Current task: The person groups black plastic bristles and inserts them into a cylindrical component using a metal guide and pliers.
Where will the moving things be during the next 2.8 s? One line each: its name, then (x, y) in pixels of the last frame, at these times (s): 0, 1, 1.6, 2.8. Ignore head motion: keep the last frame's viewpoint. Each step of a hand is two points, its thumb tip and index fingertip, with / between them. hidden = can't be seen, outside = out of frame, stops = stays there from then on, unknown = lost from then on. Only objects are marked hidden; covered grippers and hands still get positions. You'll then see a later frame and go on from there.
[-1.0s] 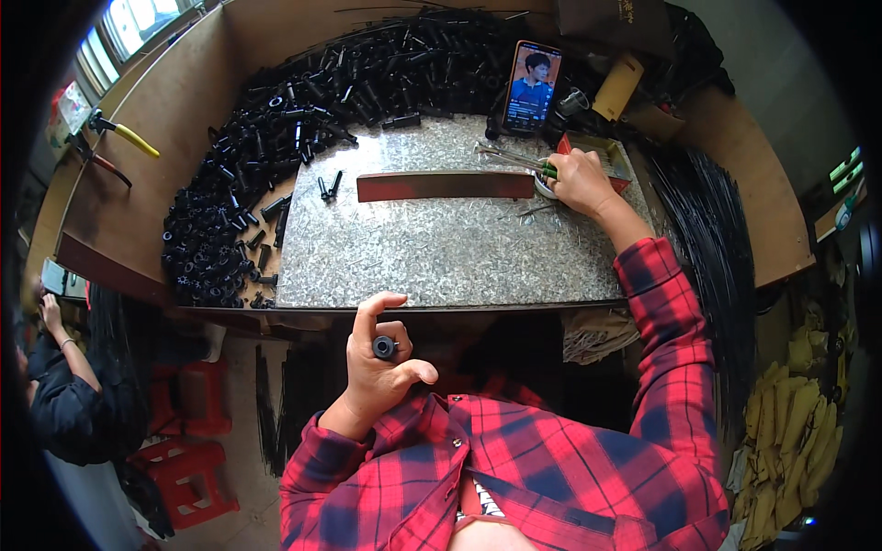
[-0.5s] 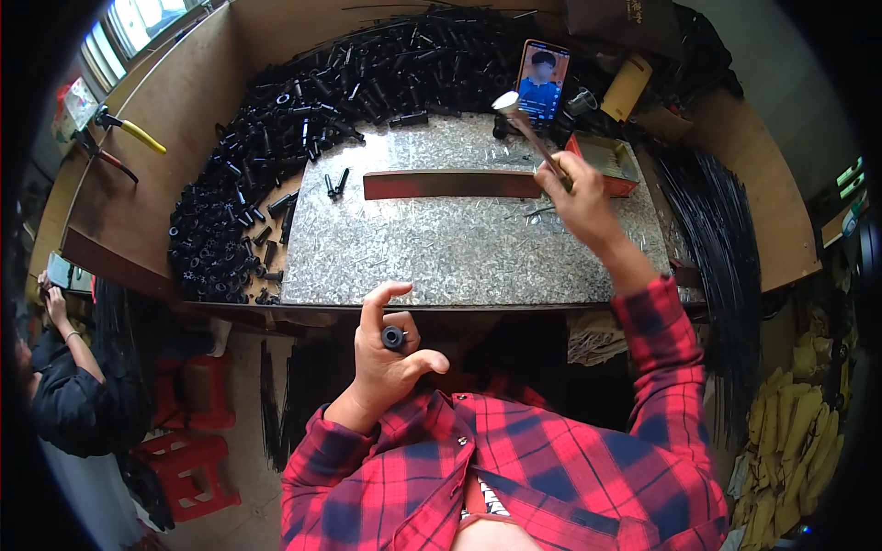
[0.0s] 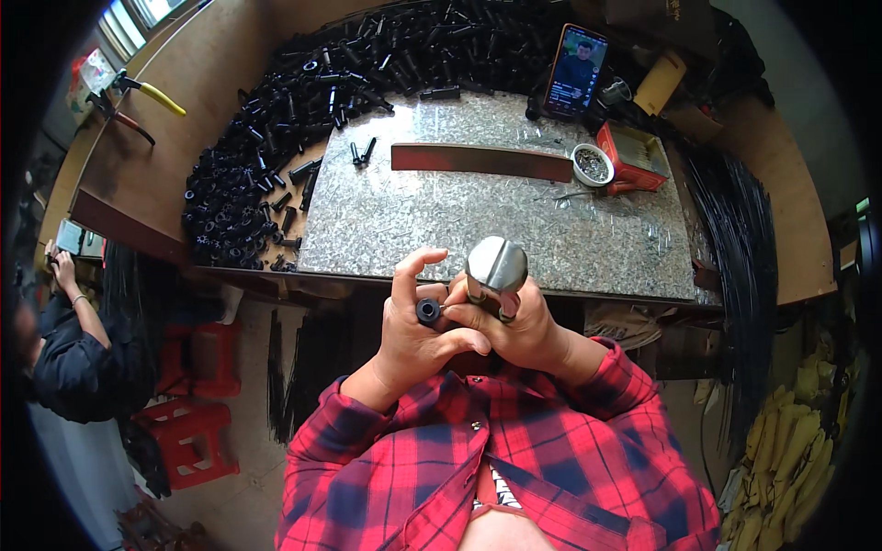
green-handled metal pliers: (495, 277) (471, 290) (531, 213) (458, 276)
black cylindrical plastic component: (429, 311) (426, 316) (423, 331) (408, 326)
left hand: (493, 348)/(434, 252) (487, 356)/(436, 256) (483, 373)/(444, 273) (451, 371)/(414, 263)
right hand: (450, 316)/(456, 303) (447, 319)/(451, 306) (461, 285)/(457, 287) (431, 324)/(428, 318)

